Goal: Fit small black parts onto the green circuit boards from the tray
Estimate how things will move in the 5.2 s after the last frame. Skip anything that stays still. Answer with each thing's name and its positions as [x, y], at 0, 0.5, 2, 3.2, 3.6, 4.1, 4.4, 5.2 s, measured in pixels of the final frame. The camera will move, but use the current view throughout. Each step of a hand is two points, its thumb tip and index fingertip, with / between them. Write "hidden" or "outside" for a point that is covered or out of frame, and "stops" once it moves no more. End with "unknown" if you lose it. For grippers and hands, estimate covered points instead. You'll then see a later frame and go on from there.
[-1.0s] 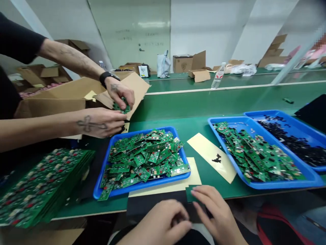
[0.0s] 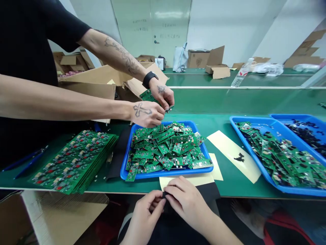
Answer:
black foam sheet: [196, 194] [207, 191] [203, 182] stops
thin black foam strip: [164, 195] [166, 193] hidden [226, 191] [222, 188] [206, 181] [204, 180] [197, 173]
small green circuit board: hidden hidden hidden [182, 168] [197, 193] [197, 193] [197, 193] [193, 188]
left hand: [166, 202]/[167, 201] [168, 199]/[171, 200] [173, 189]/[175, 178] [180, 170]/[176, 158] [199, 188]/[195, 181] [197, 185]/[198, 175] [196, 180]/[198, 175] [192, 175]/[192, 180]

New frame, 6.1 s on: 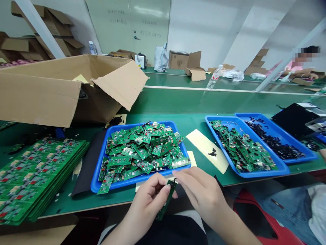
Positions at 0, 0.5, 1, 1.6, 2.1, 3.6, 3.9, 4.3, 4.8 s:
thin black foam strip: [175, 181] [174, 181] [181, 174] [172, 191] [171, 193] [206, 185] [193, 195] [179, 206] [191, 210]
small green circuit board: [166, 199] [168, 187] [168, 188] [167, 189] [167, 194] [171, 190] [170, 186] [168, 188] [166, 187]
left hand: [171, 184]/[168, 194] [172, 186]/[173, 189] [161, 187]/[171, 181] [163, 188]/[166, 184] [169, 202]/[171, 184] [169, 196]/[180, 186] [163, 191]/[171, 179] [159, 189]/[166, 182] [161, 189]/[165, 178]
right hand: [181, 180]/[172, 174] [179, 188]/[166, 185] unknown

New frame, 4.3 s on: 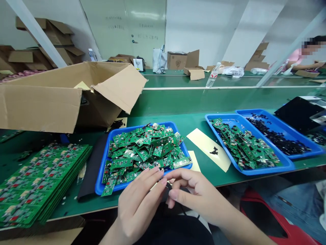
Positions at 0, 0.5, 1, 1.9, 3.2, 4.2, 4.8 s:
thin black foam strip: [179, 205] [191, 209] [165, 183] [193, 169] [204, 173] [272, 147] [251, 152]
small green circuit board: [168, 188] [166, 187] [165, 185] [169, 189] [191, 169] hidden hidden
left hand: [159, 189]/[166, 182] [162, 189]/[165, 178] [164, 190]/[168, 170] [164, 184]/[170, 171] [191, 159]/[193, 159] [244, 141]/[241, 136] [245, 141]/[241, 137]
right hand: [168, 192]/[162, 183] [169, 188]/[171, 190] [168, 184]/[167, 187] [188, 172]/[190, 172] [193, 173]/[201, 168] [266, 142]/[268, 142] [250, 152]/[248, 151]

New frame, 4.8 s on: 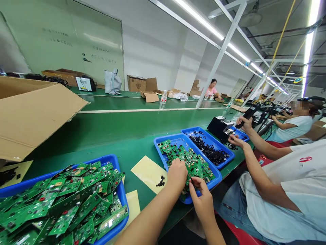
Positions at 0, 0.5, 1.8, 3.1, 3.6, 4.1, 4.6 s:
thin black foam strip: [193, 182] hidden outside outside outside outside outside
left hand: [189, 169]/[186, 164] [133, 197]/[138, 186] outside outside outside outside outside
right hand: [192, 184]/[191, 181] [188, 192]/[189, 188] outside outside outside outside outside

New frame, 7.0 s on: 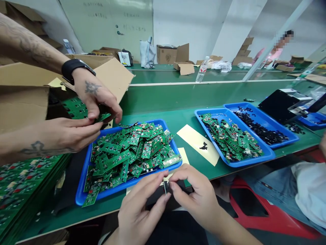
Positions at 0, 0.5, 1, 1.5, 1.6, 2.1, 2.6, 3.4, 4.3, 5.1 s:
thin black foam strip: [169, 186] [162, 176] [168, 184] [183, 188] [188, 189] [170, 186] [186, 185] [179, 179] hidden [207, 179]
small green circuit board: [165, 188] [159, 180] [161, 193] [161, 180] [163, 182] [168, 186] [169, 189] [168, 179] hidden [185, 180]
left hand: [163, 196]/[165, 177] [156, 179]/[165, 173] [167, 184]/[167, 199] [165, 185]/[169, 170] [165, 186]/[170, 173] [161, 187]/[166, 181] [167, 192]/[168, 180] [166, 184]/[171, 170] [167, 180]/[175, 172] [178, 170]/[179, 166]
right hand: [174, 182]/[170, 189] [171, 179]/[165, 182] [174, 185]/[170, 189] [196, 218]/[180, 207] [223, 200]/[200, 192] [172, 193]/[168, 185] [171, 193]/[172, 193] [174, 179]/[171, 183] [182, 164]/[178, 172] [195, 181]/[200, 175]

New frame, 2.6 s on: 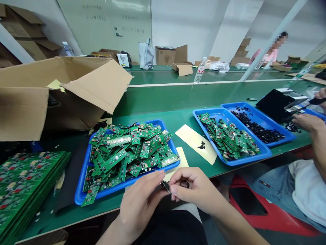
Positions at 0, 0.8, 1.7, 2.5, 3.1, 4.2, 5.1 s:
thin black foam strip: [182, 183] [176, 178] hidden [204, 177] [204, 175] hidden [159, 162]
small green circuit board: [166, 187] [165, 178] hidden [182, 179] [187, 171] hidden hidden
left hand: [164, 190]/[165, 178] [164, 183]/[169, 169] [164, 178]/[172, 170] [176, 168]/[177, 165] [179, 161]/[179, 161] [137, 159]/[141, 154] [139, 166]/[137, 156]
right hand: [168, 191]/[169, 191] [171, 177]/[168, 181] [179, 163]/[175, 171] [191, 180]/[196, 173] [198, 175]/[200, 170] [187, 155]/[183, 151] [155, 167]/[156, 156]

